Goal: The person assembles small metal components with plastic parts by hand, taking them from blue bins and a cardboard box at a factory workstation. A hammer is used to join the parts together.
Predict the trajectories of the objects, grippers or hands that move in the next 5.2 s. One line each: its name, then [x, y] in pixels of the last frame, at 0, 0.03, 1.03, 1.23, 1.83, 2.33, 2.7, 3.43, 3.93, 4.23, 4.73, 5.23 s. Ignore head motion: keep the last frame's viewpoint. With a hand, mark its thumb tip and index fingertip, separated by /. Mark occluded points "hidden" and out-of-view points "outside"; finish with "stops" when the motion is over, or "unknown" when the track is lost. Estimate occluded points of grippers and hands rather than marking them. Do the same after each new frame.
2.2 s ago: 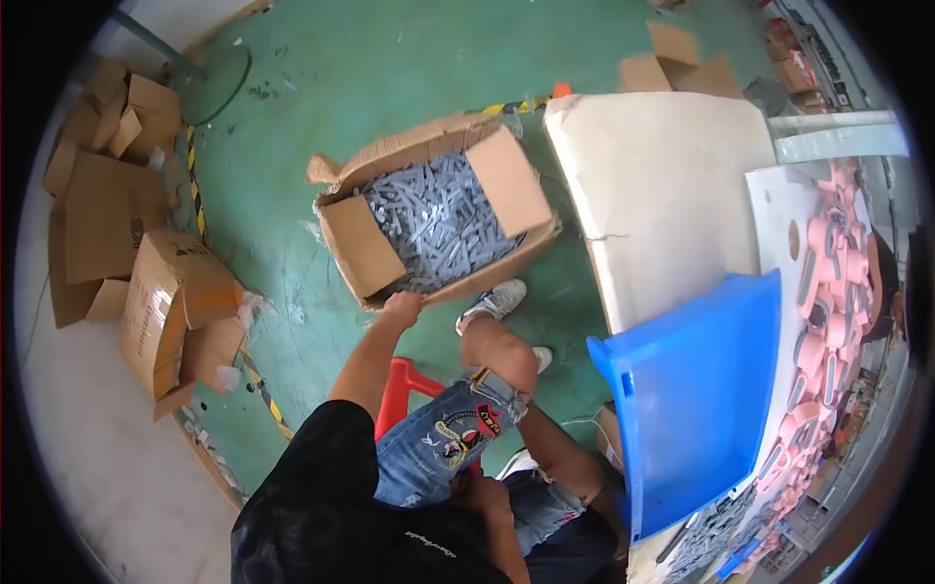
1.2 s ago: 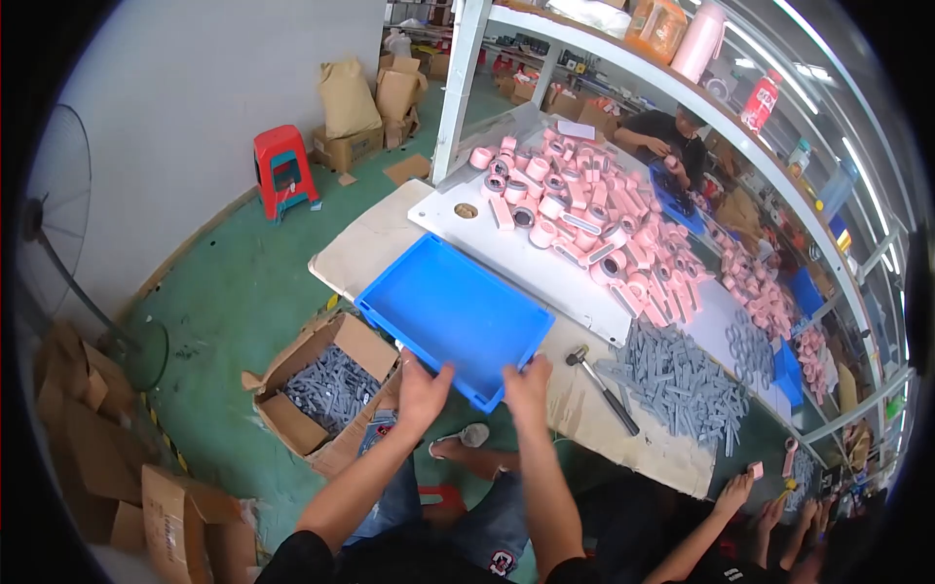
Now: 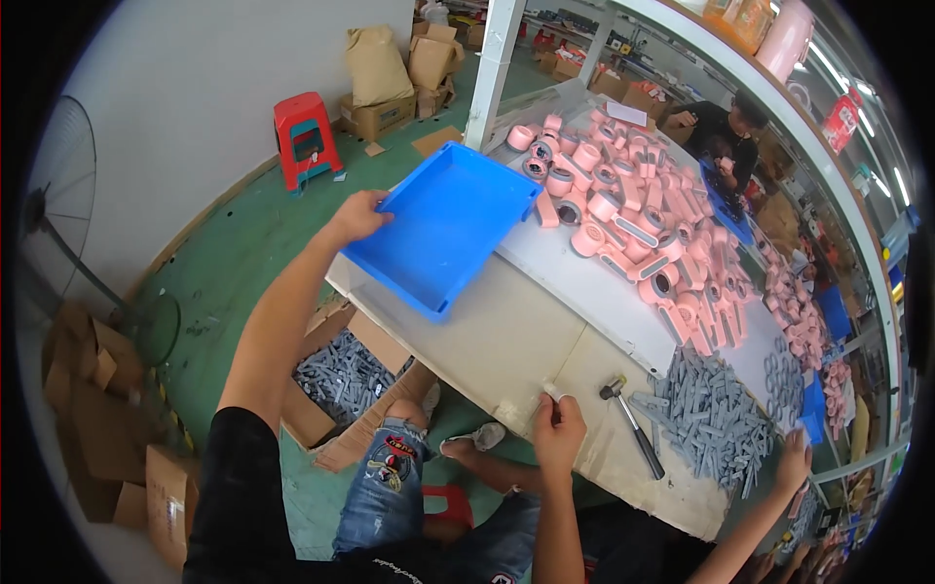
blue plastic bin: [443, 226] [436, 227] [475, 252] [492, 256] [498, 233] stops
blue plastic bin: [812, 409] [812, 409] [812, 409] [812, 409] [812, 409] [812, 409] [812, 409] [812, 409] [812, 409] [812, 409] [822, 410] [703, 373]
left hand: [391, 220]/[392, 200] [382, 218]/[384, 199] [425, 234]/[427, 211] [449, 242]/[435, 206] [473, 324]/[471, 295] [511, 376]/[539, 343] [610, 289]/[626, 260] [609, 296]/[635, 270] [616, 299]/[633, 267] [619, 302]/[634, 269] [619, 300]/[637, 269] [558, 352]/[560, 300]
right hand: [546, 401]/[548, 401] [547, 401]/[549, 400] [541, 395]/[543, 398] [545, 404]/[547, 403] [529, 390]/[533, 394] [706, 412]/[711, 406] [771, 430]/[787, 427] [798, 451]/[804, 459] [786, 443]/[793, 443] [805, 435]/[829, 419] [812, 440]/[832, 436] [701, 483]/[722, 458]

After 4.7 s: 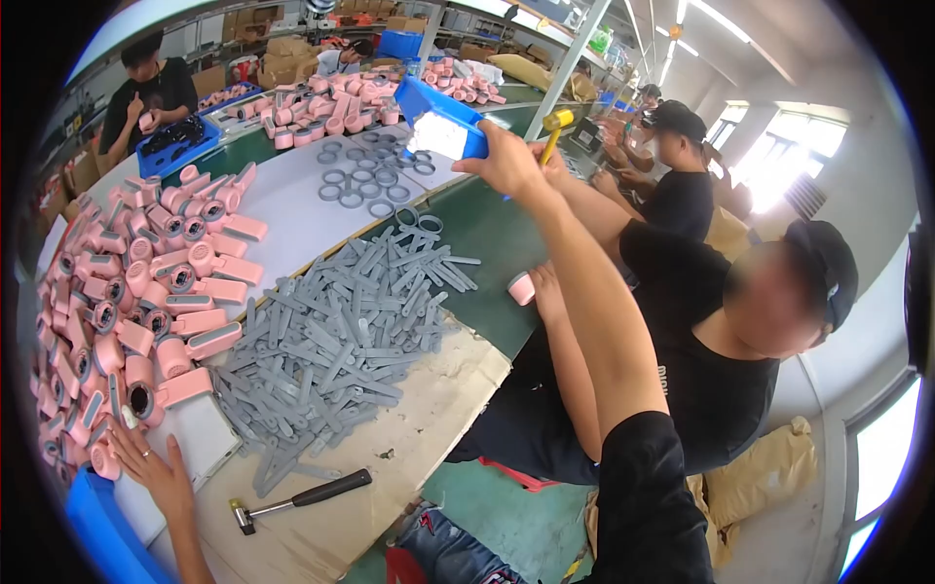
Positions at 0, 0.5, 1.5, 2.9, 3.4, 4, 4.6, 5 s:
blue plastic bin: [443, 123] [210, 458] [182, 510] [172, 522] stops
left hand: [160, 439]/[126, 419] [207, 566]/[158, 559] outside outside outside outside outside outside
right hand: [457, 171]/[478, 132] outside outside outside outside/[278, 579] outside/[276, 579] outside outside

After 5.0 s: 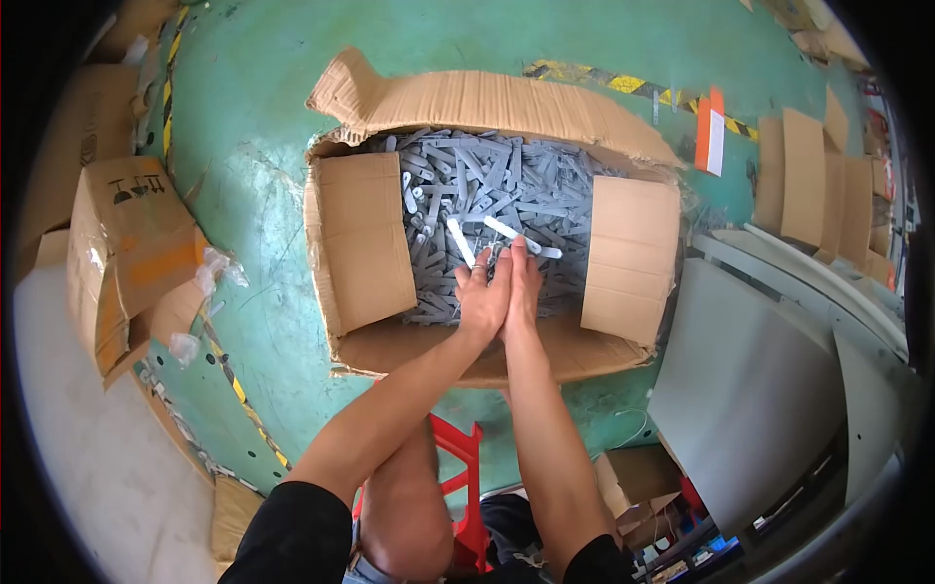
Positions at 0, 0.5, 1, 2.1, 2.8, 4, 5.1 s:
large bunch of gray plastic strips: [494, 253] [491, 243] [386, 289] outside [510, 308] hidden [811, 551]
left hand: [506, 256]/[483, 254] [495, 265]/[470, 237] [401, 335]/[427, 258] [504, 549]/[569, 372] [466, 326]/[478, 289] unknown
right hand: [521, 242]/[516, 253] [517, 234]/[525, 239] [426, 311]/[519, 256] unknown

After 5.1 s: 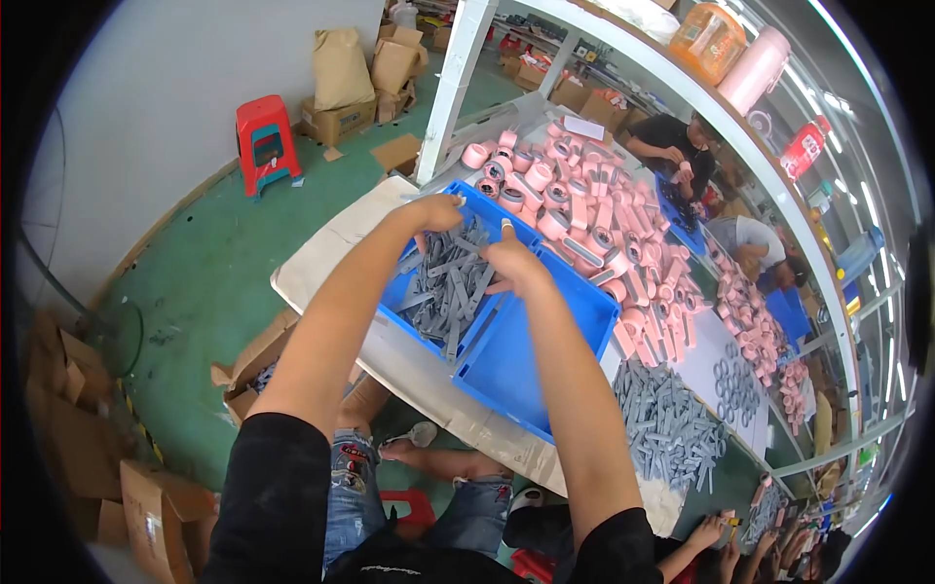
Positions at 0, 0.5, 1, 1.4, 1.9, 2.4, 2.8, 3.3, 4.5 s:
red plastic stool: [408, 510] [408, 510] [408, 510] [408, 510] [408, 520] [393, 483] [404, 474] [419, 463] [419, 463]
left hand: [470, 215]/[458, 205] [437, 244]/[459, 227] [429, 223]/[422, 213] [397, 233]/[369, 201] [257, 391]/[235, 371] [295, 391]/[274, 368] [329, 371]/[311, 343] [428, 285]/[425, 263] [438, 234]/[439, 224]
right hand: [485, 254]/[508, 228] [454, 327]/[464, 296] [456, 299]/[459, 284] [430, 493]/[442, 484] [687, 426]/[689, 456] [437, 409]/[439, 389] [409, 501]/[403, 480] [497, 285]/[497, 272] [529, 258]/[532, 250]

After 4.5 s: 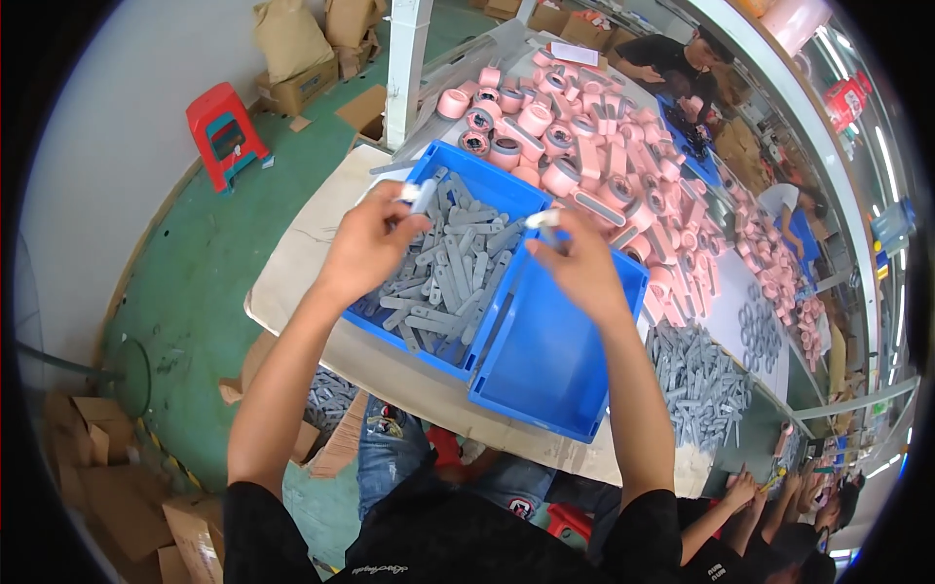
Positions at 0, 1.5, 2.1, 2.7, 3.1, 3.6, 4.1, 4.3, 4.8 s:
small bunch of gray plastic strips: [548, 234] [510, 256] [462, 262] [558, 259] [583, 296] [587, 301] [591, 306] [578, 337] [583, 347]
a few gray plastic strips: [421, 199] [433, 235] [360, 237] [428, 262] [432, 248] [399, 219] [448, 263] [445, 320] [440, 249]
left hand: [419, 227]/[418, 213] [413, 252]/[430, 235] [373, 221]/[380, 226] [432, 275]/[423, 255] [435, 268]/[419, 252] [417, 238]/[399, 237] [445, 274]/[439, 254] [435, 333]/[438, 314] [458, 276]/[438, 263]
right hand: [537, 238]/[539, 225] [498, 270]/[507, 252] [455, 278]/[478, 271] [562, 237]/[555, 242] [575, 259]/[561, 274] [448, 294]/[463, 292] [599, 288]/[583, 294] [591, 325]/[576, 318] [582, 355]/[572, 343]

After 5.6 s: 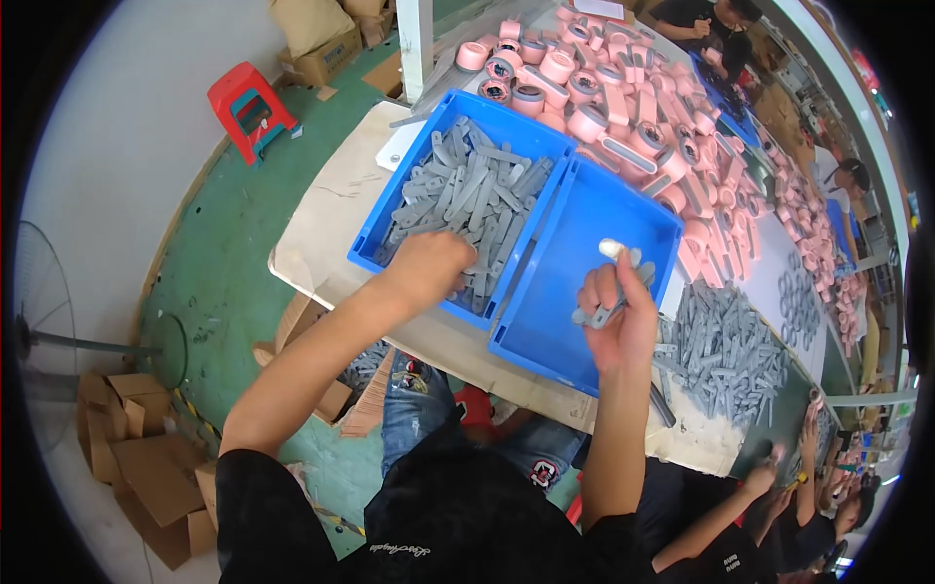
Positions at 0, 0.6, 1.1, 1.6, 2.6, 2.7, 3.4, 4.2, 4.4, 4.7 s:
small bunch of gray plastic strips: [617, 295] [638, 307] [637, 312] [636, 322] [639, 308] [647, 317] [600, 324] stops
a few gray plastic strips: [457, 190] [456, 186] hidden hidden [518, 246] [562, 260] hidden hidden hidden hidden
left hand: [457, 281]/[464, 259] [469, 212]/[466, 192] [513, 247]/[490, 242] [504, 238]/[484, 227] [544, 236]/[539, 265] [581, 256]/[573, 279] [540, 241]/[534, 203] [453, 322]/[448, 306] [434, 312]/[428, 298] [413, 312]/[406, 297]
right hand: [634, 254]/[619, 251] [614, 287]/[613, 280] [609, 295]/[605, 292] [606, 301]/[602, 300] [644, 292]/[636, 274] [646, 306]/[645, 283] [653, 337]/[663, 307] [576, 379]/[580, 371] [563, 374]/[570, 367] [550, 375]/[556, 370]

